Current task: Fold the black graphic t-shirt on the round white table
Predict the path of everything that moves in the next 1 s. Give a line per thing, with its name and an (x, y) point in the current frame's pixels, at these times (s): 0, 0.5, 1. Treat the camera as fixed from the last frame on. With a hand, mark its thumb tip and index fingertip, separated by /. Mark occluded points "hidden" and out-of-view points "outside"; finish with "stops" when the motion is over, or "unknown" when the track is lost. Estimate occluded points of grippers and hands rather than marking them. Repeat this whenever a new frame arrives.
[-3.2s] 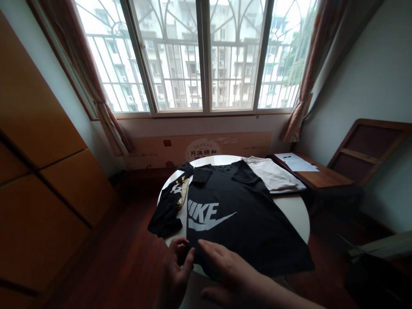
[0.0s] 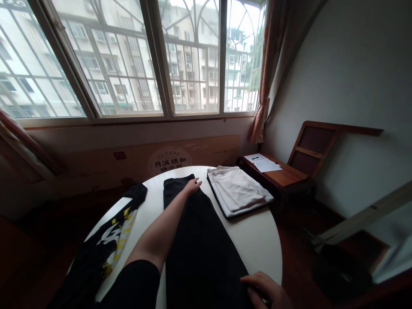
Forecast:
black Nike t-shirt: (198, 240) (204, 251) (203, 258)
left hand: (202, 183)/(200, 179) (192, 257)/(196, 250) outside

